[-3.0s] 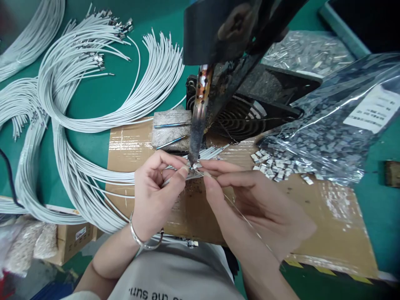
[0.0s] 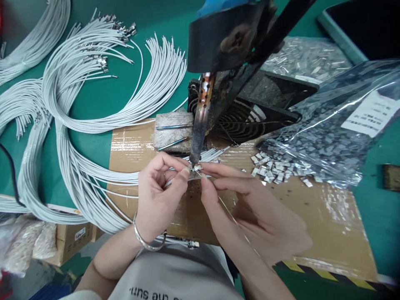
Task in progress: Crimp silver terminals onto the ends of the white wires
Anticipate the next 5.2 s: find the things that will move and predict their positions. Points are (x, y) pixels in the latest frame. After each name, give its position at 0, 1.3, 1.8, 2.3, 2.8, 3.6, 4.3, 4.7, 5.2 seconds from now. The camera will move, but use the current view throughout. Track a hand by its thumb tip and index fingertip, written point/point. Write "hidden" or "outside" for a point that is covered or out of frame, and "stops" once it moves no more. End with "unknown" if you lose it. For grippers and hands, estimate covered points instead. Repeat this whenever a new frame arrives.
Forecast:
white wire with silver connector: (169, 182) (170, 182) (170, 183) (169, 183) (169, 183) (169, 183) (178, 208) (177, 219) (176, 220)
thin solder wire: (230, 214) (230, 216) (229, 216) (228, 214) (229, 213) (228, 213) (246, 217) (248, 226) (248, 230)
left hand: (190, 168)/(188, 174) (190, 168)/(186, 175) (195, 170)/(188, 177) (191, 169)/(187, 178) (191, 168)/(187, 177) (189, 168)/(186, 176) (195, 195)/(191, 202) (196, 206)/(193, 211) (194, 205)/(190, 214)
right hand: (202, 183)/(205, 185) (202, 181)/(205, 184) (202, 179)/(204, 182) (205, 178)/(202, 182) (204, 178)/(203, 180) (204, 179)/(203, 182) (208, 182)/(208, 196) (208, 187)/(208, 201) (209, 189)/(208, 205)

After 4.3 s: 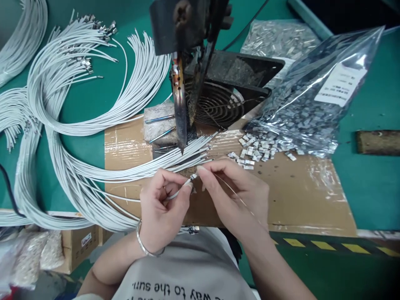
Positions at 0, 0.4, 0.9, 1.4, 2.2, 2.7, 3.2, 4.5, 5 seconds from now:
white wire with silver connector: (173, 196) (173, 205) (172, 206) (166, 199) (163, 192) (158, 178) (150, 165) (160, 171) (157, 177)
thin solder wire: (235, 193) (237, 201) (237, 204) (237, 203) (236, 206) hidden hidden (224, 190) (261, 179)
brown rectangular block: (379, 142) (379, 142) (379, 142) (379, 142) (379, 142) (379, 142) (251, 152) (190, 164) (241, 160)
left hand: (188, 182)/(185, 188) (190, 192)/(188, 197) (188, 190)/(185, 199) (182, 185)/(183, 194) (181, 180)/(181, 185) (173, 169)/(170, 174) (169, 162)/(163, 153) (175, 165)/(181, 159) (174, 166)/(170, 172)
right hand: (198, 167)/(200, 180) (199, 172)/(200, 184) (200, 174)/(201, 188) (196, 174)/(199, 193) (215, 180)/(196, 174) unknown

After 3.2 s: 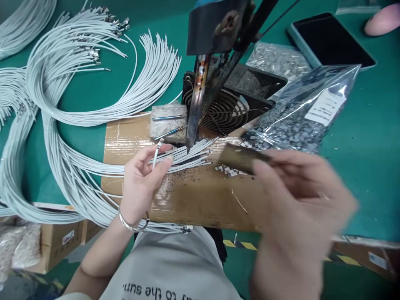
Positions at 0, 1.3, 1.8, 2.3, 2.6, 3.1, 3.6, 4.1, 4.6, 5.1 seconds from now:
white wire with silver connector: (154, 161) (163, 168) (160, 173) (164, 175) (166, 171) (166, 167) stops
thin solder wire: hidden (225, 189) (259, 182) (292, 174) (239, 192) (229, 187) stops
brown rectangular block: (246, 159) (197, 164) (260, 167) (356, 173) stops
left hand: (174, 159)/(167, 151) (178, 164)/(185, 158) (178, 164)/(173, 169) (185, 166)/(182, 172) (185, 161)/(184, 167) (185, 155)/(184, 161) (184, 154)/(183, 161) (184, 155)/(185, 160) (184, 155)/(185, 161) (186, 155)/(182, 162)
right hand: (256, 161)/(267, 156) (196, 163)/(189, 158) unknown

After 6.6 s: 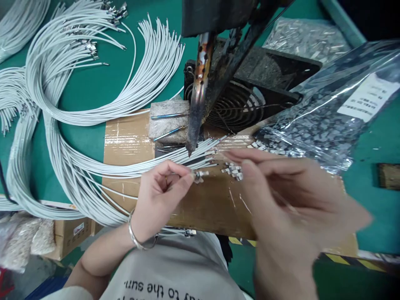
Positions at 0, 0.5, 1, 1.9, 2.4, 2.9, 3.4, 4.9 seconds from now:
white wire with silver connector: (172, 182) (132, 239) hidden hidden hidden hidden hidden hidden
white wire with silver connector: hidden hidden (117, 178) (175, 212) (172, 210) (174, 219) (172, 217) (172, 210)
thin solder wire: (278, 196) hidden hidden (309, 241) (249, 236) (266, 246) (263, 244) (246, 244)
left hand: (197, 175)/(192, 183) (155, 230)/(159, 228) (126, 181)/(130, 179) (208, 206)/(201, 210) (209, 207)/(193, 208) (213, 220)/(193, 221) (210, 216)/(192, 219) (203, 195)/(198, 202)
right hand: (236, 168)/(240, 180) (332, 193)/(386, 166) unknown

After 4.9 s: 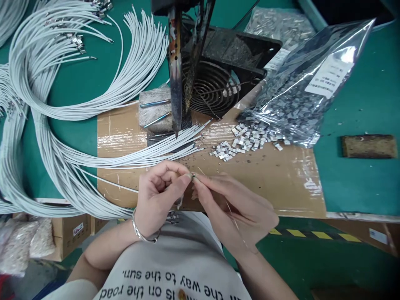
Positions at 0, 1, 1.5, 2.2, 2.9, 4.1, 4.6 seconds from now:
white wire with silver connector: (164, 189) (164, 181) (164, 181) (167, 183) (167, 181) (162, 167) (156, 159)
thin solder wire: (228, 208) (233, 195) (230, 201) (240, 190) (242, 193) hidden (224, 182)
left hand: (191, 173)/(188, 181) (185, 171)/(182, 177) (186, 171)/(183, 177) (188, 177)/(186, 180) (189, 178)/(186, 183) (181, 163)/(178, 167) (175, 151)/(174, 156)
right hand: (197, 182)/(190, 176) (196, 175)/(193, 172) (198, 178)/(192, 175) (200, 170)/(201, 173) (197, 173)/(195, 175) (221, 162)/(212, 145) (198, 162)/(205, 166)

